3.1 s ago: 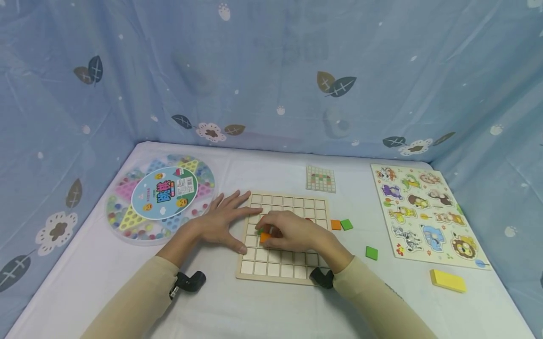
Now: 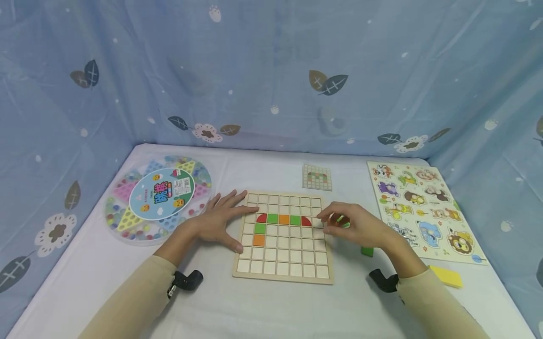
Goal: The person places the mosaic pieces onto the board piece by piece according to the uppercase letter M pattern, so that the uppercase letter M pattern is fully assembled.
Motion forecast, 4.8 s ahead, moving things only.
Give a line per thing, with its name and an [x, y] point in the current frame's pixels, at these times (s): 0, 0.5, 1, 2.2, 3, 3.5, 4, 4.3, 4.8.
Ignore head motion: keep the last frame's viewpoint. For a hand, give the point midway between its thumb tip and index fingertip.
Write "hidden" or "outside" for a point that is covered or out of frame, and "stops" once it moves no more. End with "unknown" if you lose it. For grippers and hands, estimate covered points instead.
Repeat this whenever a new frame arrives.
green square mosaic tile: [343, 222] [343, 222] [343, 222] [343, 223] [342, 214] [332, 216] [319, 214] [310, 216] [298, 219]
right hand: [324, 227] [338, 226] [344, 220] [344, 224] [342, 216] [332, 218] [319, 217] [311, 218] [299, 221]

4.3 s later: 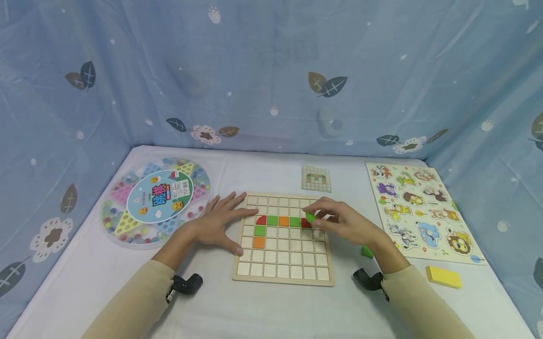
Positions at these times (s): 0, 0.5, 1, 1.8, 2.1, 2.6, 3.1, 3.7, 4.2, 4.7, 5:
green square mosaic tile: [311, 218] [298, 221] [288, 225] [284, 226] [283, 227] [283, 232] stops
right hand: [311, 220] [300, 223] [288, 226] [282, 229] [281, 230] [280, 233] [283, 235] [294, 233] [314, 230] [334, 232] [345, 236]

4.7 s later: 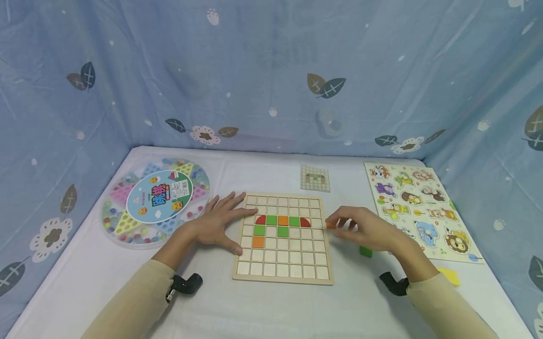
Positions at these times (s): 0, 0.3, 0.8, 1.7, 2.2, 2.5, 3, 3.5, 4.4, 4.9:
green square mosaic tile: [366, 250] [366, 250] [366, 250] [366, 248] [361, 241] [360, 231] [354, 225] [340, 222] [321, 221] [312, 224]
right hand: [333, 231] [344, 236] [354, 242] [362, 246] [361, 242] [361, 233] [355, 228] [340, 226] [321, 224] [310, 227]

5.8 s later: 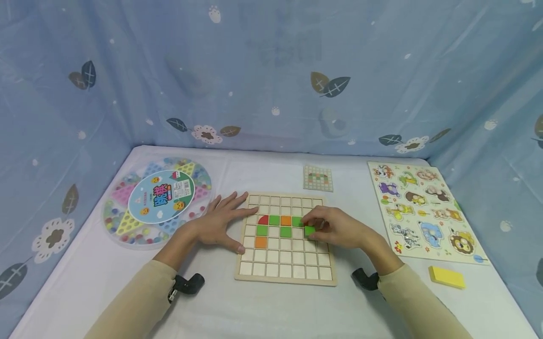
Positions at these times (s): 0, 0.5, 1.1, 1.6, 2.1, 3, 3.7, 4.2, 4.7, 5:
right hand: [307, 232] [306, 233] [308, 232] [320, 228] [330, 225] [334, 225] [337, 222] [338, 222] [335, 227] [328, 231]

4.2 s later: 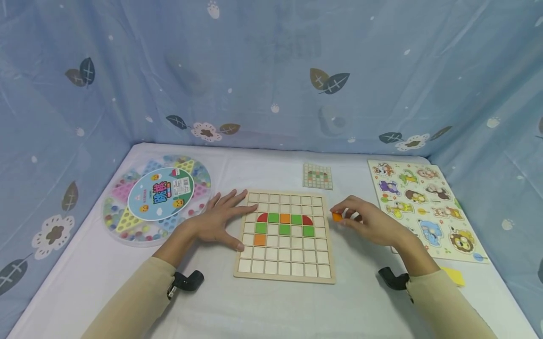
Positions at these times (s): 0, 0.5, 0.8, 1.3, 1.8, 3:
orange square mosaic tile: [337, 218] [332, 222] [325, 226] [318, 230] [312, 233] [309, 243]
right hand: [337, 220] [334, 225] [327, 229] [318, 232] [313, 236] [308, 243]

